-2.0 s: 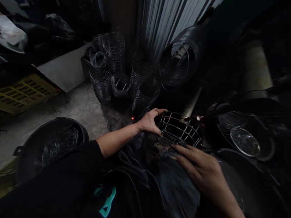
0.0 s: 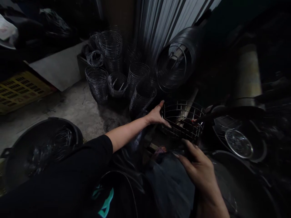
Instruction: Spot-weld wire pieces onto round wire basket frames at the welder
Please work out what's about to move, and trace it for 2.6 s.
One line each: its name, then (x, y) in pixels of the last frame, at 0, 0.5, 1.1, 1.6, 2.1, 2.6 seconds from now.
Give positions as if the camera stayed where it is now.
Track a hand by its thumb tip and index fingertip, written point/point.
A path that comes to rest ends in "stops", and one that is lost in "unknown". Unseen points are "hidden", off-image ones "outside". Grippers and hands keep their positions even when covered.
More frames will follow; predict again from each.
round wire basket frame: (183, 122) (174, 143) (186, 133) (185, 127) (184, 121) (175, 132)
left hand: (173, 127)/(168, 102) (169, 151)/(173, 120) (180, 138)/(181, 111) (182, 131)/(183, 106) (185, 125)/(182, 98) (163, 137)/(168, 110)
right hand: (178, 151)/(181, 140) (173, 150)/(168, 144) (187, 140)/(182, 135) (189, 130)/(186, 127) (189, 143)/(194, 133) (175, 158)/(169, 144)

